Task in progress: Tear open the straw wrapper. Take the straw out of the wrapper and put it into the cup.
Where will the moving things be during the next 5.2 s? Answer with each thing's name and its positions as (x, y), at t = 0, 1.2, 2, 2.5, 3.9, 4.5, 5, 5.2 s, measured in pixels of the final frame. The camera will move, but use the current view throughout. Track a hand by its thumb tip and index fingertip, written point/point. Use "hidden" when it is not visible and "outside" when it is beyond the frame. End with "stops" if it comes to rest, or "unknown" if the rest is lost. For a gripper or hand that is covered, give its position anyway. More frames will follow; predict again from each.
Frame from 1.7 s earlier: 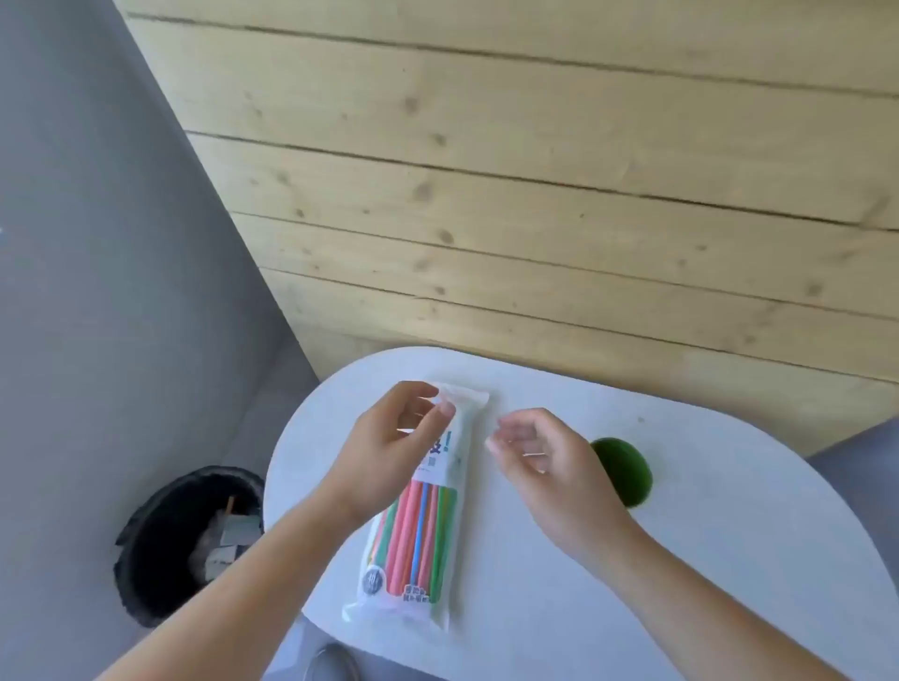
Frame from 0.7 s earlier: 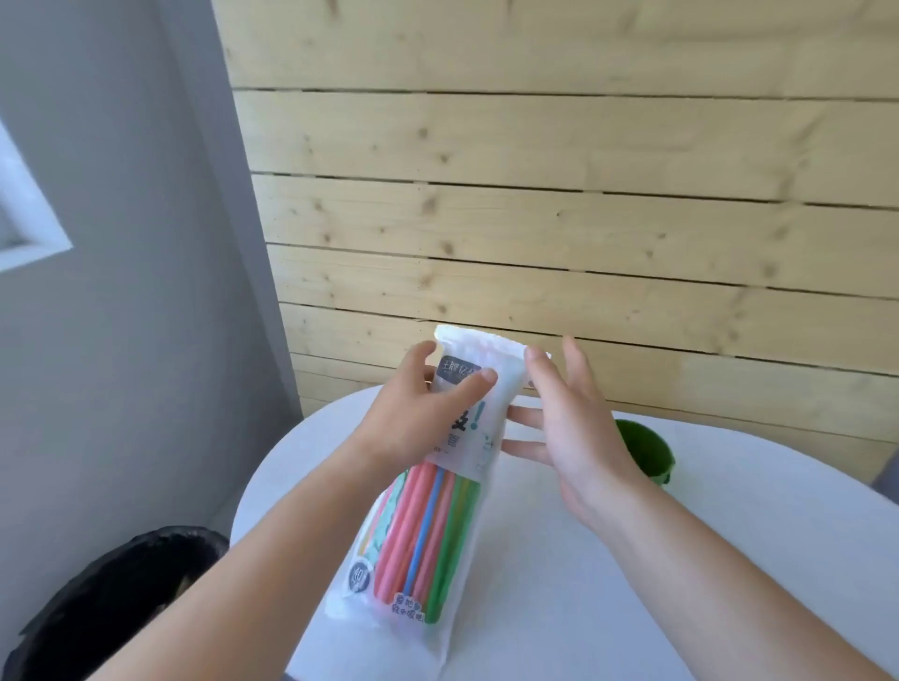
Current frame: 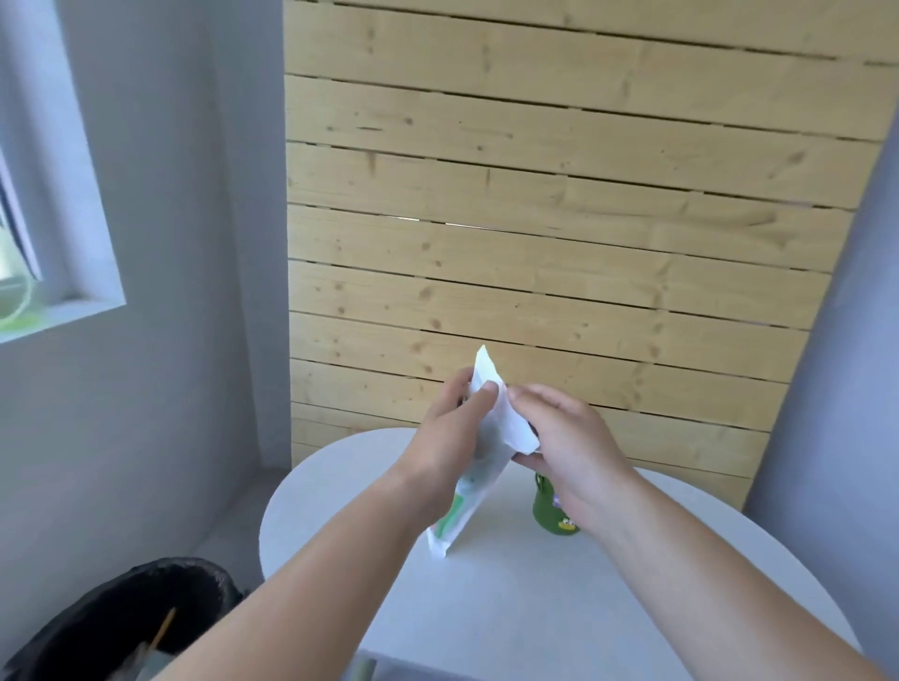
white plastic straw package: (480, 456) (485, 473) (477, 480) (484, 470) (486, 426) (443, 376) (485, 363) (471, 379)
left hand: (497, 392)/(501, 376) (500, 409)/(484, 421) (481, 423)/(486, 435) (456, 411)/(459, 423) (461, 378)/(519, 430) (483, 369)/(466, 378) (530, 391)/(485, 377) (518, 401)/(503, 405)
right hand: (505, 391)/(489, 399) (493, 418)/(490, 413) (487, 423)/(498, 464) (525, 413)/(537, 445) (528, 386)/(526, 402) (571, 427)/(540, 443) (558, 454)/(519, 458) (557, 449)/(538, 455)

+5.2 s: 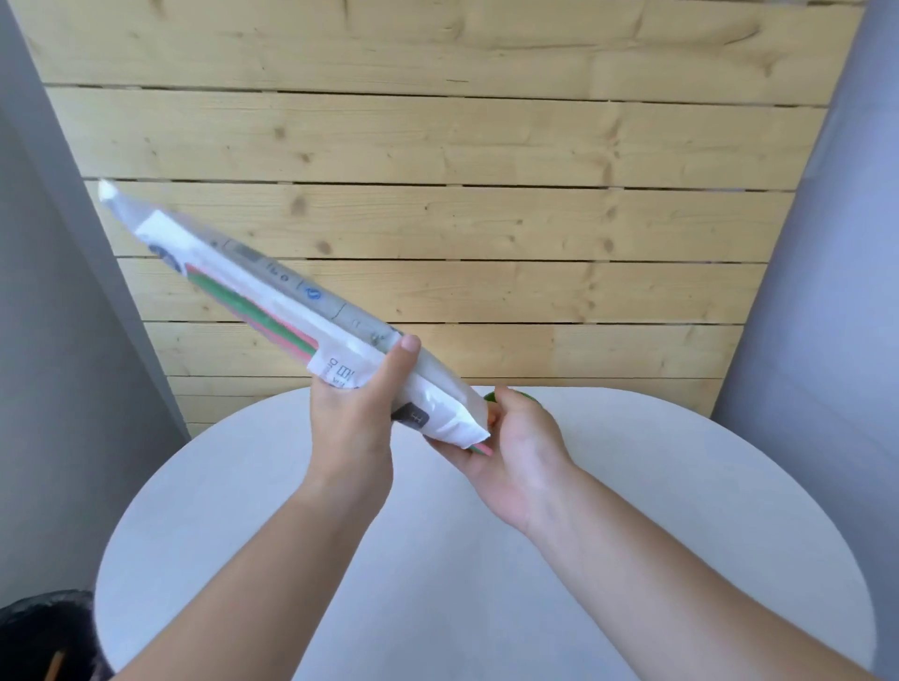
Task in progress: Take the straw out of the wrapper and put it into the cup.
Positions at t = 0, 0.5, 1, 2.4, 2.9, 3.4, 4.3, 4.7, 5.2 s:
white plastic straw package: (302, 323) (274, 382) (262, 394) (271, 403) (257, 405) (236, 411) (249, 409) stops
bunch of mostly green straws: hidden (457, 421) (454, 408) (473, 386) (500, 369) (558, 337) (571, 328) (572, 316) (564, 333)
left hand: (414, 342)/(397, 349) (378, 350)/(366, 353) (361, 356)/(354, 371) (356, 357)/(348, 373) (344, 361)/(337, 375) (317, 359)/(312, 375) (330, 360)/(327, 371) stops
right hand: (486, 395)/(456, 410) (474, 356)/(482, 406) (497, 350)/(494, 398) (531, 339)/(537, 370) (581, 321)/(586, 346) (661, 274)/(657, 292) (615, 238)/(639, 263) (609, 224)/(633, 243) (595, 252)/(621, 264)

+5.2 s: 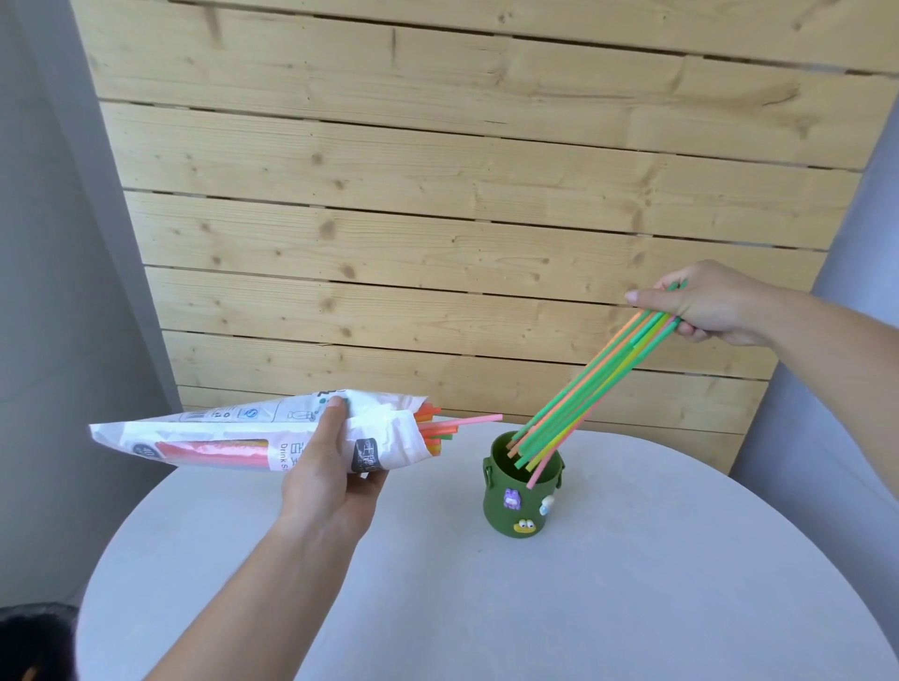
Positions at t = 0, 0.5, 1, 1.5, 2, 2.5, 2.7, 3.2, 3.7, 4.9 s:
white plastic straw package: (264, 433) (269, 433) (272, 433) (275, 432) (281, 434) (278, 428) (272, 401) (312, 314) (296, 416) (290, 430)
bunch of mostly green straws: (591, 382) (584, 378) (555, 397) (531, 399) (531, 404) (537, 410) stops
left hand: (352, 392)/(348, 398) (353, 393)/(351, 397) (356, 393)/(355, 396) (357, 396)/(353, 397) (359, 394)/(360, 398) (359, 387)/(362, 389) (372, 370)/(371, 376) (435, 375)/(407, 357) (397, 394)/(385, 399) (387, 398)/(378, 407)
right hand: (623, 298)/(648, 312) (607, 289)/(637, 300) (545, 328)/(576, 332) (504, 322)/(541, 336) (514, 289)/(528, 288) (560, 349)/(552, 386) (517, 384)/(491, 433) (480, 447)/(470, 478) (512, 418)/(501, 461) (525, 413)/(520, 459)

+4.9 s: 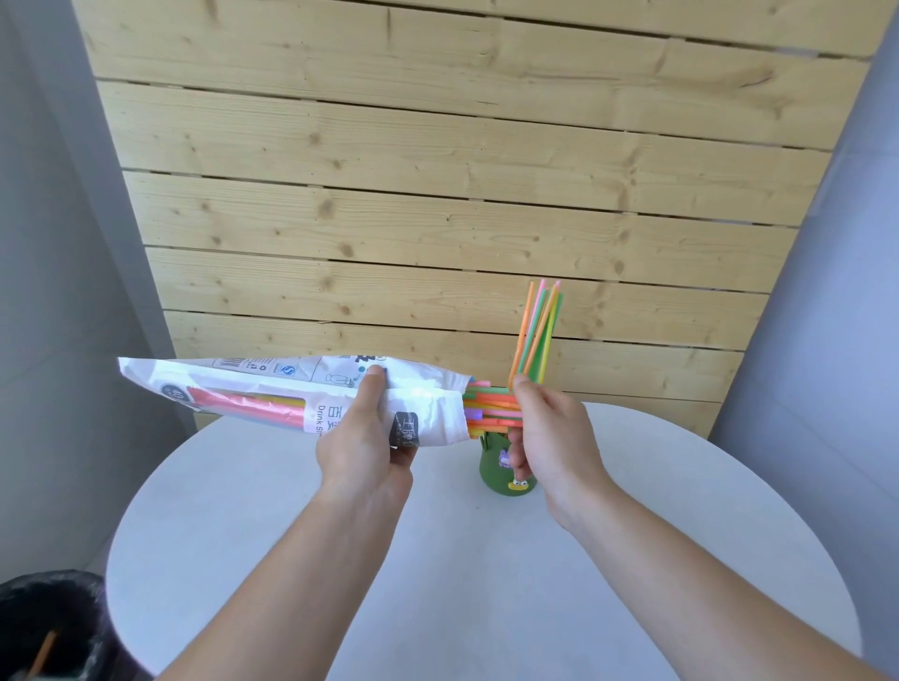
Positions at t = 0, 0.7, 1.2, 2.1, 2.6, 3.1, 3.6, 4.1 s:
white plastic straw package: (301, 395) (291, 398) (284, 394) (291, 398) (293, 396) (282, 403) (279, 405) (264, 403)
bunch of pink, orange and yellow straws: (499, 409) (501, 403) (510, 395) (521, 395) (563, 361) (615, 348) (611, 337) (589, 317)
left hand: (390, 364)/(381, 374) (380, 364)/(370, 371) (371, 359)/(362, 369) (376, 363)/(365, 373) (373, 360)/(365, 371) (359, 364)/(353, 374) (355, 364)/(351, 373) (339, 359)/(339, 368)
right hand: (518, 376)/(514, 417) (528, 359)/(516, 394) (534, 366)/(526, 391) (548, 359)/(547, 390) (622, 318)/(627, 341) (686, 281)/(688, 308) (657, 254)/(673, 281) (611, 235)/(633, 251)

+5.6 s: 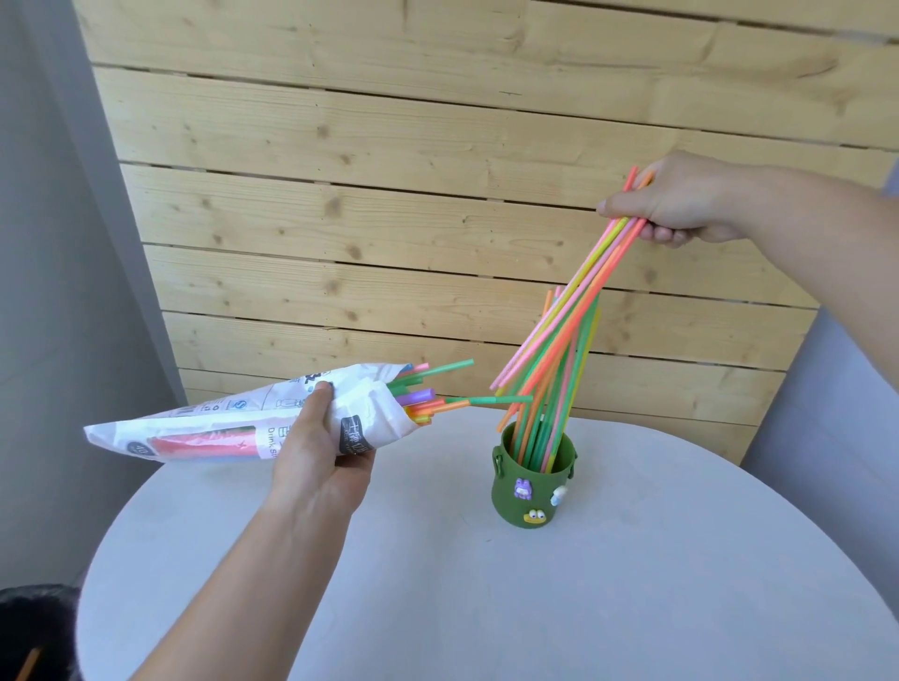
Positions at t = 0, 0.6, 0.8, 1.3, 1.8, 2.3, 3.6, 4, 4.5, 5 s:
bunch of pink, orange and yellow straws: (573, 298) (601, 330) (613, 331) (625, 350) (633, 353) (598, 352) (568, 368) (574, 379) (578, 385) (585, 393)
single red straw: hidden hidden hidden hidden hidden hidden hidden hidden (554, 353) (566, 325)
right hand: (596, 210)/(619, 224) (615, 238)/(640, 259) (631, 242)/(653, 262) (637, 265)/(659, 290) (648, 266)/(661, 289) (594, 262)/(617, 282) (548, 287)/(580, 301) (548, 307)/(577, 322) (547, 304)/(577, 315) (566, 277)/(582, 284)

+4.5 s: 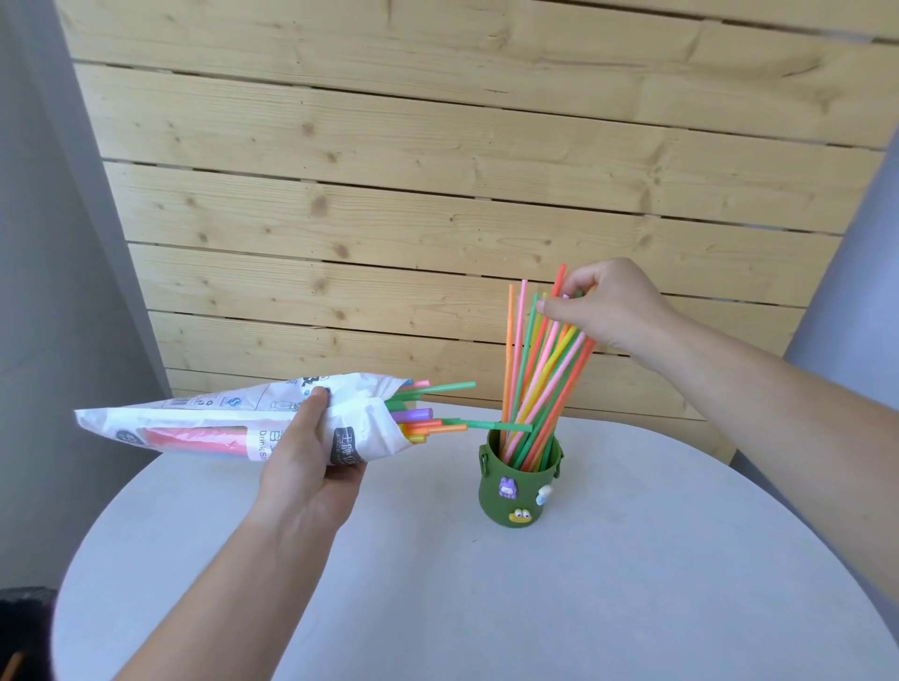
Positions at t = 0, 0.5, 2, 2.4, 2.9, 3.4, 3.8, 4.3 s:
white plastic straw package: (247, 421) (248, 420) (239, 420) (255, 424) (255, 426) (254, 426) (227, 398) (254, 396)
single red straw: (539, 351) (551, 323) (620, 252) (565, 327) (546, 375) (546, 386) hidden hidden
left hand: (336, 382)/(332, 385) (336, 384)/(335, 386) (332, 383)/(331, 384) (349, 389)/(346, 389) (349, 391)/(343, 392) (347, 389)/(344, 391) (330, 364)/(327, 370) (367, 379)/(353, 379)
right hand: (533, 302)/(563, 312) (551, 275)/(567, 281) (673, 159)/(678, 169) (569, 271)/(593, 226) (550, 314)/(562, 288) (569, 304)/(579, 277) (518, 381)/(491, 406) (484, 393)/(480, 449)

